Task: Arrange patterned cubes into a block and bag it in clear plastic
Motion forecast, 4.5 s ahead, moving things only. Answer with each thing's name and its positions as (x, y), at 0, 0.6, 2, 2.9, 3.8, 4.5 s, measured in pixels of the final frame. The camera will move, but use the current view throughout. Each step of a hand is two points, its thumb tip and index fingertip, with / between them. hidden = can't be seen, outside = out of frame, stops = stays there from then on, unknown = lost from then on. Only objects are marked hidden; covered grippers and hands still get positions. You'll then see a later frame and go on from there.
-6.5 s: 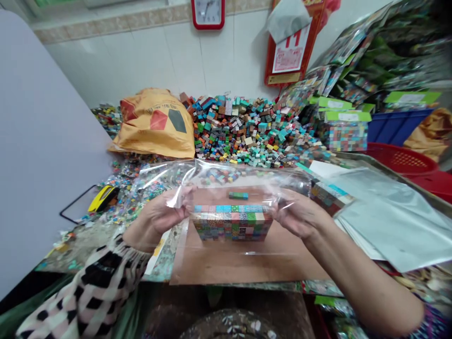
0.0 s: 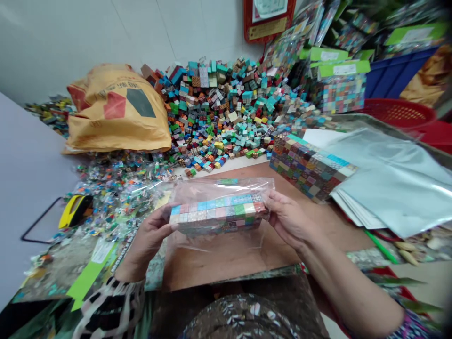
right hand: (259, 195)/(258, 198) (267, 192)/(263, 203) (262, 195)/(261, 204) (259, 194)/(265, 200) (258, 194)/(265, 195) (263, 197)/(264, 209)

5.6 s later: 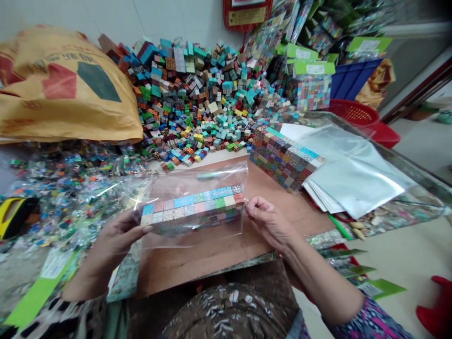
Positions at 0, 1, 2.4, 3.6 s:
left hand: (153, 226)/(155, 207) (153, 224)/(154, 206) (158, 227)/(160, 207) (139, 226)/(147, 220)
right hand: (246, 206)/(251, 209) (245, 195)/(245, 203) (239, 192)/(244, 202) (238, 201)/(245, 206)

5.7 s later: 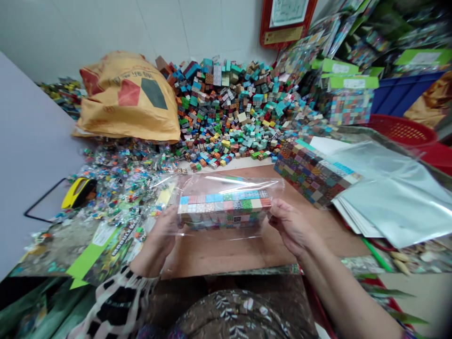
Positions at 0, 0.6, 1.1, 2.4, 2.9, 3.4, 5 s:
left hand: (189, 207)/(189, 207) (190, 214)/(188, 215) (189, 213)/(190, 207) (188, 217)/(183, 217) (189, 219)/(183, 220) unknown
right hand: (265, 204)/(272, 212) (265, 204)/(273, 213) (263, 204)/(271, 213) (271, 209)/(274, 217) (266, 210)/(274, 217) (266, 212)/(274, 217) (259, 199)/(262, 201)

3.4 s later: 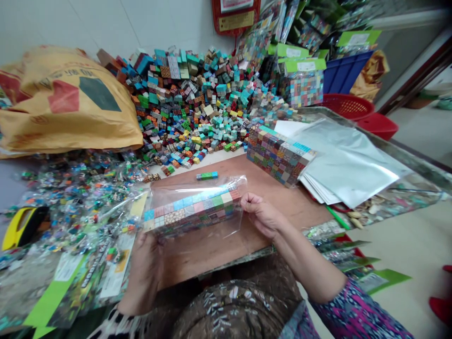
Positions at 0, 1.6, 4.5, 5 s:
clear plastic bag: (192, 210) (198, 211) hidden (188, 184)
right hand: (237, 205)/(246, 207) (230, 194)/(233, 195) unknown

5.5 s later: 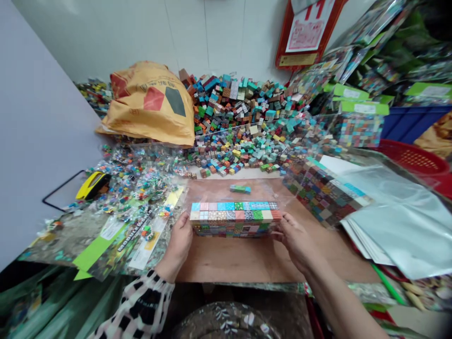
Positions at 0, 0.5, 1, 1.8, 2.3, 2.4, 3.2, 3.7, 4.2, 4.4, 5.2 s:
left hand: (199, 213)/(200, 208) (200, 213)/(200, 209) (200, 214)/(200, 210) (198, 213)/(200, 211) (199, 214)/(200, 211) (199, 214)/(199, 210) (204, 229)/(203, 210) (204, 229)/(202, 210) (204, 227)/(202, 208) (200, 224)/(198, 202) (190, 219)/(191, 214)
right hand: (274, 211)/(273, 216) (274, 219)/(275, 220) (273, 216)/(275, 218) (272, 219)/(273, 219) (272, 224)/(270, 218) (271, 223)/(269, 218) (271, 217)/(273, 217) (261, 229)/(263, 206) (258, 227)/(262, 207) (259, 227)/(267, 203) (279, 219)/(277, 216)

